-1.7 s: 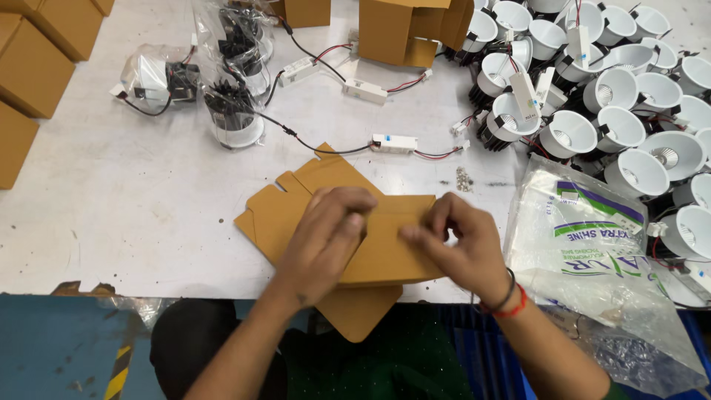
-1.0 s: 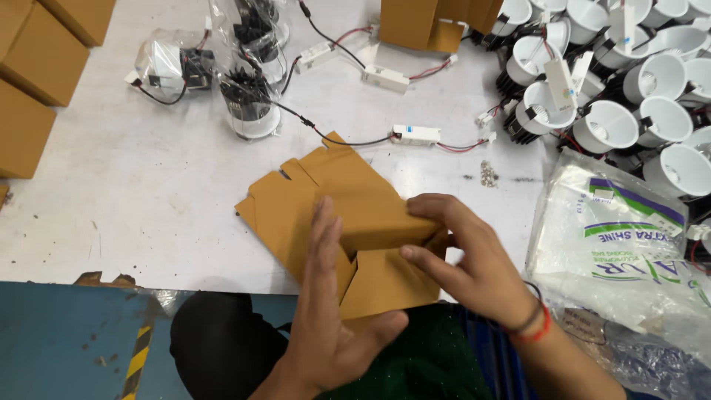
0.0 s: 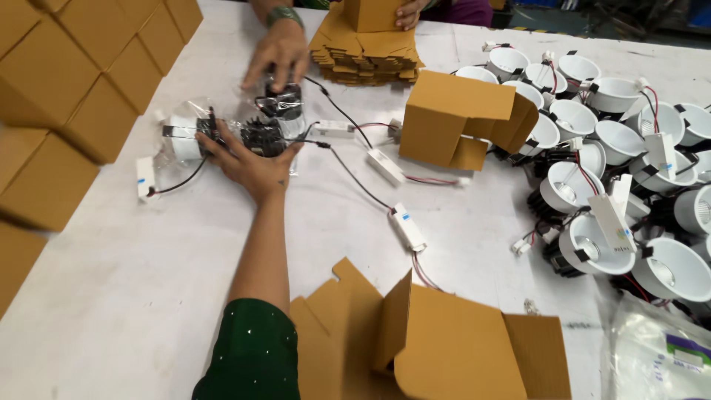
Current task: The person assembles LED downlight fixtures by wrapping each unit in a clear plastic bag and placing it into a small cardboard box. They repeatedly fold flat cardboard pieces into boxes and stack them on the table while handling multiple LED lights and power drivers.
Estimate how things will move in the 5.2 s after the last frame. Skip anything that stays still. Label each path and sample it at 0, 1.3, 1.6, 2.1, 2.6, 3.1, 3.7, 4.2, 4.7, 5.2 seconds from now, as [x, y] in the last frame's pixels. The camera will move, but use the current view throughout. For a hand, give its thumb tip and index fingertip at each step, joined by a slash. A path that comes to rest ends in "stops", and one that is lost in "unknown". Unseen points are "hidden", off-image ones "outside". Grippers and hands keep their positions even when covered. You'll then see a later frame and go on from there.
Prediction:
brown cardboard box: [461, 344] outside outside outside [404, 213] [358, 366] stops
brown cardboard box: [337, 333] [337, 333] [337, 333] [337, 333] [337, 333] [325, 397] outside outside outside outside
bagged LED downlight: [264, 139] [251, 175] stops
left hand: [303, 146]/[215, 122] outside/[394, 333] outside/[398, 337] outside/[399, 329] [286, 333]/[236, 292] [280, 388]/[211, 352] outside/[323, 398] outside/[308, 330] outside outside
right hand: [439, 371]/[460, 359] [496, 344]/[498, 318] outside [418, 397]/[419, 386] [393, 144]/[398, 101] [363, 375]/[358, 341] outside outside outside/[544, 371] outside

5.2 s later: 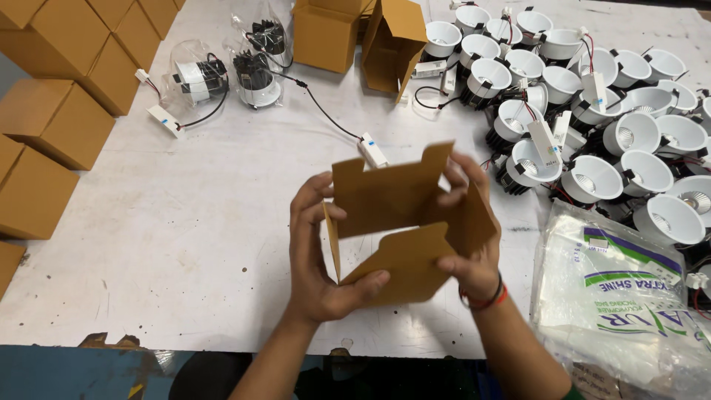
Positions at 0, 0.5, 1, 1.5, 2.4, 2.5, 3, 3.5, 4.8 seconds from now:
brown cardboard box: [402, 231] [414, 314] [403, 288] [399, 293] [383, 263] [383, 263] [360, 230] [246, 93] [292, 94]
left hand: [383, 273]/[340, 217] [398, 369]/[366, 306] [391, 287]/[390, 265] [388, 305]/[378, 272] [369, 332]/[333, 278] [358, 328]/[302, 261] [376, 291]/[304, 238] [264, 164]/[232, 142] [537, 189]/[534, 169]
right hand: [444, 266]/[439, 198] [459, 354]/[459, 306] [423, 291]/[414, 270] [410, 287]/[420, 251] [435, 308]/[451, 317] [450, 297]/[456, 300] [356, 267]/[365, 257] [635, 368]/[634, 337] [586, 337]/[594, 312]

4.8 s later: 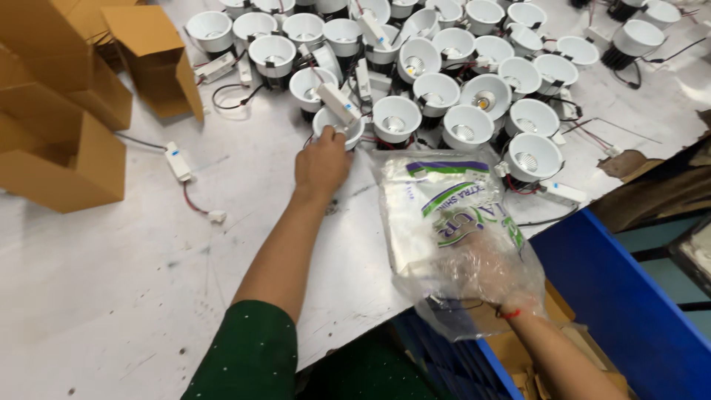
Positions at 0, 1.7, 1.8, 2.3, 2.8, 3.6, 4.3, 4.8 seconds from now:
white LED downlight with driver: [338, 126] [196, 297] stops
clear plastic bag: hidden [455, 383] outside [238, 391] outside outside outside [183, 374]
left hand: [352, 154]/[342, 136] [409, 284]/[434, 256] [452, 368]/[466, 332] outside/[174, 344] outside [222, 391]/outside outside [144, 294]/[147, 290]
right hand: [441, 264]/[440, 239] [485, 370]/[485, 375] outside [289, 331]/[310, 363] [284, 359]/[305, 378] outside outside [231, 265]/[229, 265]

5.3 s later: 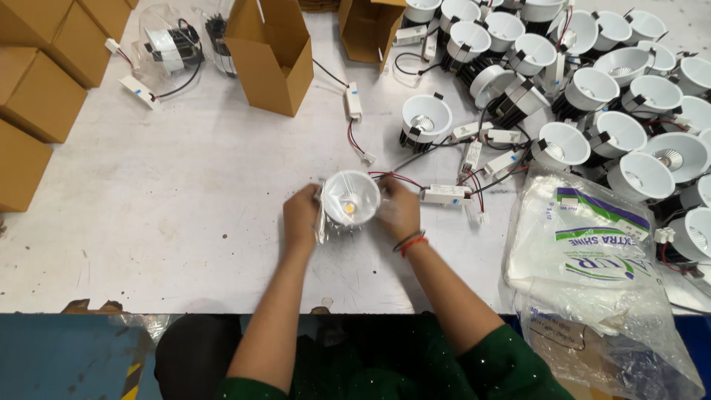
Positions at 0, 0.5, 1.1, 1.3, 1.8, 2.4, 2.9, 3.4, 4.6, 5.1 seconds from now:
white LED downlight with driver: [351, 199] [347, 241] [298, 226] [290, 226] [277, 230] [160, 100] [184, 84] stops
white LED downlight with driver: [425, 120] [425, 120] [425, 120] [425, 120] [425, 120] [425, 120] [425, 120] [361, 180] [323, 214] [323, 214]
clear plastic bag: [349, 209] [347, 232] [300, 233] [291, 230] [279, 232] [160, 100] [185, 85] stops
clear plastic bag: hidden hidden hidden hidden hidden hidden hidden hidden [593, 359] [410, 356]
left hand: [321, 199]/[324, 192] [363, 278]/[330, 230] [268, 204]/[237, 183] [321, 247]/[281, 189] [284, 228]/[269, 204] [171, 84]/[147, 75] [335, 123]/[333, 96] [355, 204]/[348, 198] [582, 304]/[587, 286] [376, 301]/[368, 318]
right hand: [371, 196]/[377, 183] [352, 235]/[364, 218] [284, 194]/[300, 196] [288, 193]/[295, 201] [417, 187]/[415, 164] [255, 138]/[264, 111] [428, 367]/[434, 359] [556, 327]/[563, 319] [597, 388]/[587, 386] [420, 317]/[447, 332]

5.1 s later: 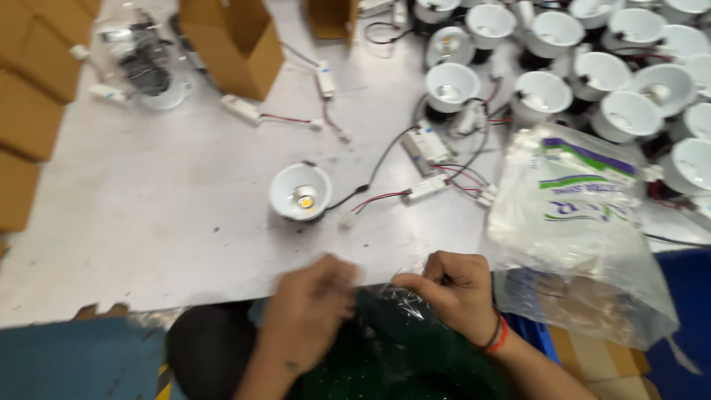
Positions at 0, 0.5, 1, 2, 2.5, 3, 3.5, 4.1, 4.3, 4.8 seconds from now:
white LED downlight with driver: [301, 192] [301, 192] [301, 192] [301, 192] [301, 192] [312, 185] [283, 224] [252, 207] [232, 214] [230, 214]
clear plastic bag: [394, 317] [378, 301] [358, 261] [342, 319] [317, 209] [312, 188] [285, 217] [251, 204] [235, 213] [236, 214]
left hand: [354, 268]/[351, 286] [372, 294]/[362, 309] [318, 288]/[305, 295] [251, 251]/[268, 265] [264, 163]/[270, 165] [282, 194]/[282, 190] [310, 235]/[280, 206] [239, 222]/[249, 241] [259, 200]/[227, 184] [255, 221]/[228, 192]
right hand: [404, 280]/[432, 292] [373, 317]/[402, 293] [394, 246]/[412, 238] [375, 217]/[366, 224] [328, 142]/[324, 145] [329, 175]/[328, 148] [313, 209]/[310, 198] [258, 202]/[271, 196] [264, 179]/[263, 175] [302, 106]/[306, 97]

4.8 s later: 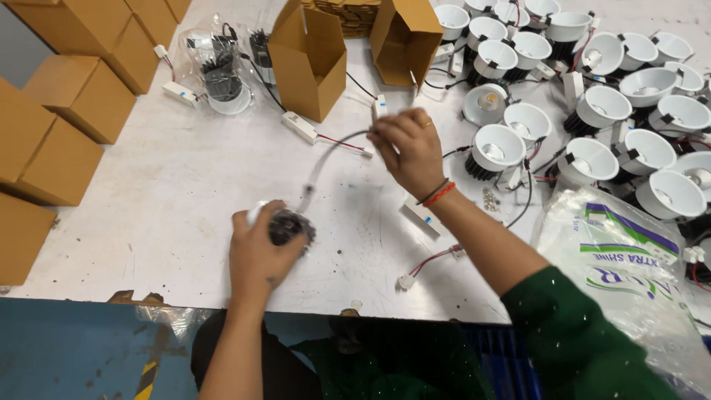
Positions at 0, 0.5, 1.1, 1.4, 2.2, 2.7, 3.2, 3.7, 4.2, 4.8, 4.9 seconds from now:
white LED downlight with driver: [283, 228] [216, 127] [243, 69] stops
white LED downlight with driver: [497, 150] [497, 150] [497, 150] [497, 150] [497, 150] [497, 150] [497, 150] [399, 173] [414, 223] stops
clear plastic bag: [283, 228] [219, 131] [243, 69] stops
clear plastic bag: hidden hidden hidden hidden [519, 380] [468, 381] [431, 330] [380, 293] [415, 368] [404, 266] [400, 244]
left hand: [302, 237]/[282, 206] [202, 114]/[196, 116] [261, 87]/[251, 68] [446, 234]/[444, 211] [472, 383]/[482, 338] outside/[468, 369] [425, 326]/[423, 316] [380, 280]/[373, 282] [402, 303]/[403, 313] [372, 204]/[373, 204] [373, 187]/[375, 189]
right hand: [371, 137]/[376, 130] [342, 266]/[340, 237] [601, 381]/[613, 357] [582, 339]/[579, 324] [502, 393]/outside [461, 381]/[484, 378] [424, 292]/[438, 312] [390, 195]/[392, 188] [466, 376]/[450, 373] [431, 210]/[424, 211] [427, 193]/[419, 192]

